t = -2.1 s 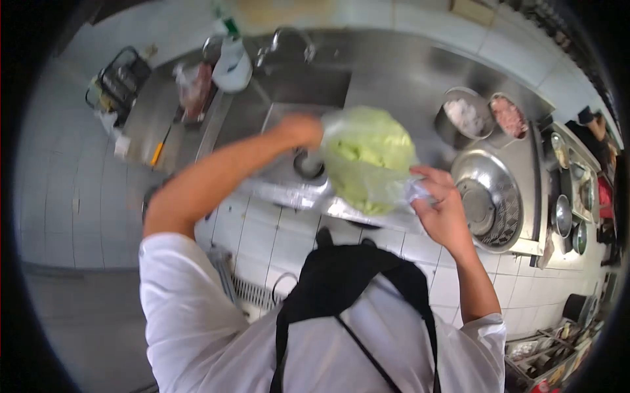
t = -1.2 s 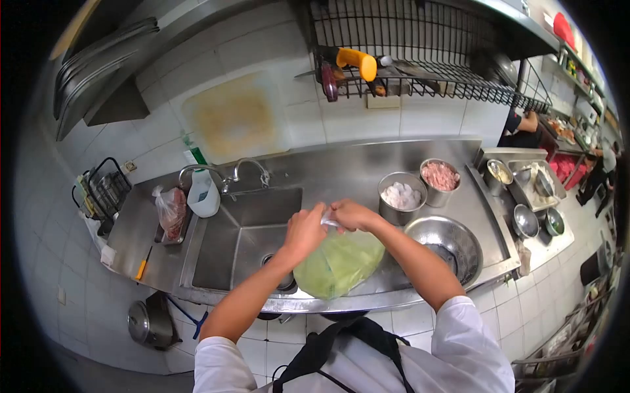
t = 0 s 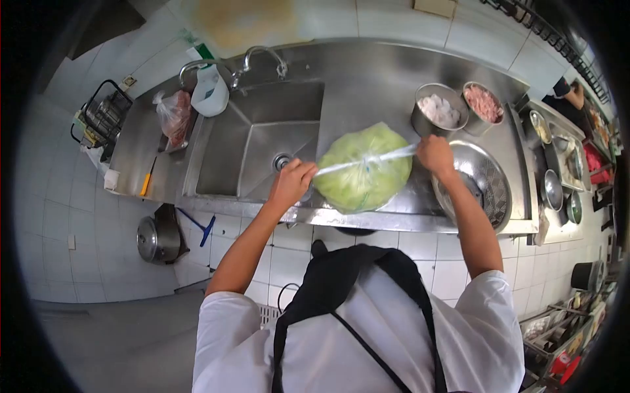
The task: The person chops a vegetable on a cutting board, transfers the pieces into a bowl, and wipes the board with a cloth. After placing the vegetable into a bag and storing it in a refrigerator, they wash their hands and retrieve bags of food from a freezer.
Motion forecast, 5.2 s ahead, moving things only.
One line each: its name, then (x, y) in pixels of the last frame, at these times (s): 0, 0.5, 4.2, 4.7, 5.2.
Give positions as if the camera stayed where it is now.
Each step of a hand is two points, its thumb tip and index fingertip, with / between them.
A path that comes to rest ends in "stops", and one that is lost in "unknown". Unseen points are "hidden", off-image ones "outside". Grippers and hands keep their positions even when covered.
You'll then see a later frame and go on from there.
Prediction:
plastic bag of chopped green vegetable: (364, 170) (353, 177) hidden hidden (206, 362)
left hand: (315, 173)/(314, 170) (368, 138)/(365, 128) unknown
right hand: (423, 142)/(426, 146) (369, 115)/(363, 114) unknown

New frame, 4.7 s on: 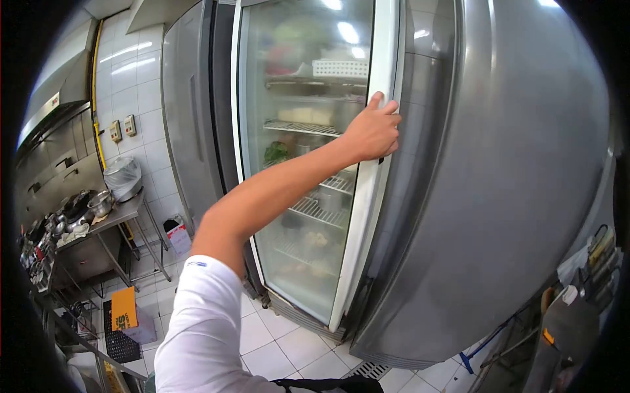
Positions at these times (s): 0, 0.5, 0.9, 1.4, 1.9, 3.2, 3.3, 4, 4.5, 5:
plastic bag of chopped green vegetable: hidden (400, 379) (345, 340) (298, 255) (293, 152) (340, 28) (339, 28) hidden hidden hidden
glass refrigerator door: hidden (215, 157) (184, 168) (171, 155) stops

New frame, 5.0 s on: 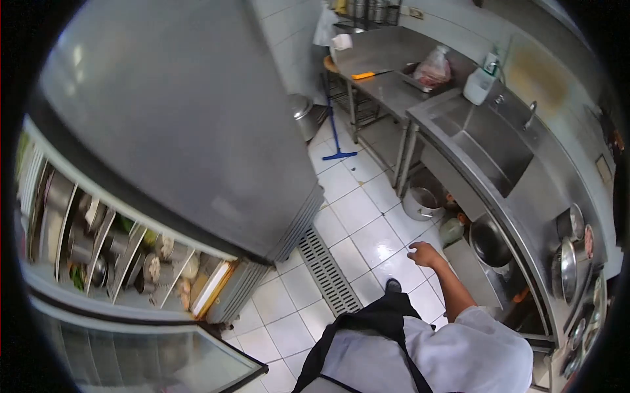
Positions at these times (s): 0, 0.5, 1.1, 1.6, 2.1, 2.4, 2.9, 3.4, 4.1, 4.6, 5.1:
left hand: (201, 392)/(201, 390) (297, 232)/(299, 234) (475, 100)/(485, 112) (504, 131)/(509, 143) (511, 130)/(521, 132) (514, 128)/(524, 133) (510, 148)/(510, 150) (491, 158)/(494, 156) (488, 149)/(488, 148) (567, 177)/(569, 175) (568, 252)/(568, 252)
right hand: (408, 256)/(410, 246) (502, 167)/(503, 164) (517, 122)/(520, 122) (517, 131)/(519, 132) (509, 129)/(511, 132) (515, 130)/(517, 133) (515, 135)/(515, 136) (522, 121)/(525, 125) (543, 150)/(539, 148) (422, 338)/(423, 342) (443, 352)/(440, 351)

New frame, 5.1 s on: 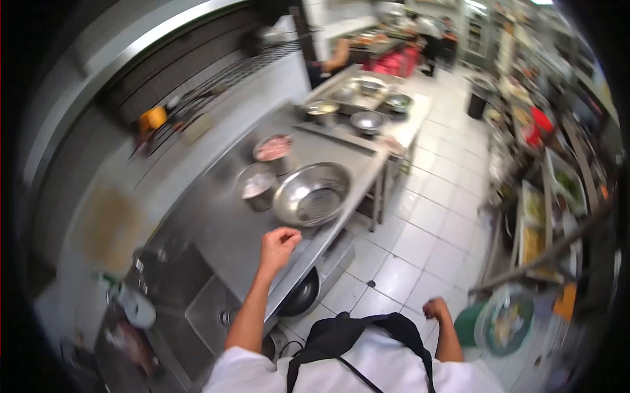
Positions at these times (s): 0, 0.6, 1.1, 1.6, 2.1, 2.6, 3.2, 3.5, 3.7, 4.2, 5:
left hand: (297, 237)/(297, 235) (360, 250)/(366, 254) (419, 263)/(422, 267) (409, 280)/(414, 277) (468, 287)/(465, 285) (510, 350)/(508, 349) outside unknown
right hand: (423, 309)/(423, 312) (401, 391)/(398, 392) (394, 387)/(393, 386) outside outside (382, 382)/(379, 381) outside outside outside outside outside

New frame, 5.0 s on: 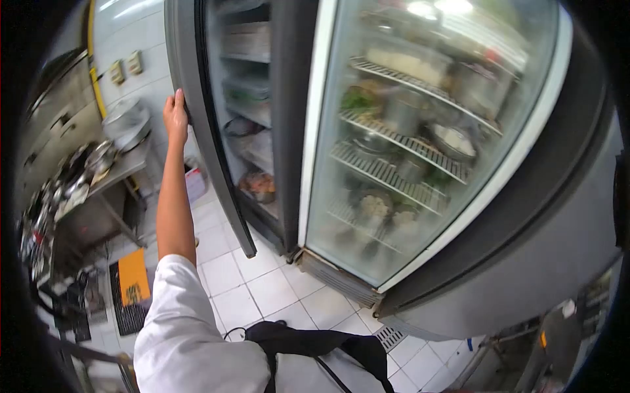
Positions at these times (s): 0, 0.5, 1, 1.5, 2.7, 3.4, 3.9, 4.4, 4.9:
gray freezer door: (202, 123) (169, 149) (163, 157) (154, 157) (150, 160) stops
metal bowl holding a white bag: (241, 129) (241, 129) (241, 129) (241, 129) (241, 129) (241, 129) (239, 131) (239, 129) (220, 146)
left hand: (179, 90)/(182, 103) (110, 124)/(119, 121) (98, 135)/(104, 133) (94, 132)/(99, 129) (96, 150)/(97, 144) (233, 131)/(232, 135) (232, 135)/(229, 137) (233, 131)/(229, 134) (211, 150)/(208, 152)
right hand: (367, 354)/(366, 355) (344, 313)/(343, 314) (293, 279)/(293, 279) (275, 268)/(276, 268) (247, 134)/(256, 132) unknown

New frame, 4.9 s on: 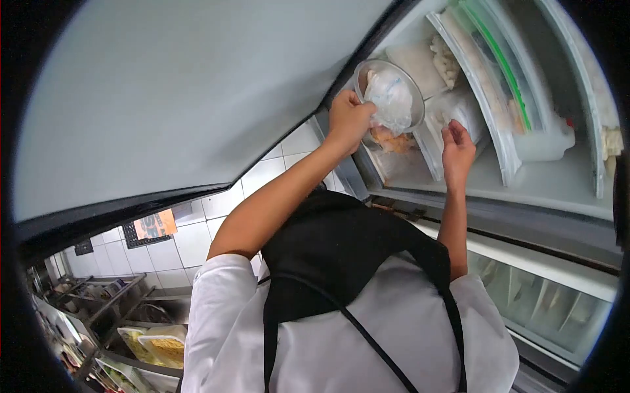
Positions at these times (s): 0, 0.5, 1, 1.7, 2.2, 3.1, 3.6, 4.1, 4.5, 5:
metal bowl holding a white bag: (389, 96) (430, 84) (446, 83) (448, 91) stops
clear bags of pale frozen food: (610, 147) (610, 147) (610, 147) hidden (606, 137) (612, 150) hidden (601, 141) hidden (533, 238)
left hand: (375, 105)/(364, 103) (413, 92)/(403, 88) (425, 85)/(416, 87) (354, 159)/(350, 159) (342, 193)/(340, 190) (333, 214)/(329, 209) (387, 199)/(382, 194) (370, 203)/(366, 196) (407, 218)/(403, 205) (529, 289)/(573, 204)
right hand: (446, 128)/(451, 122) (457, 143)/(457, 140) (465, 153)/(466, 148) unknown

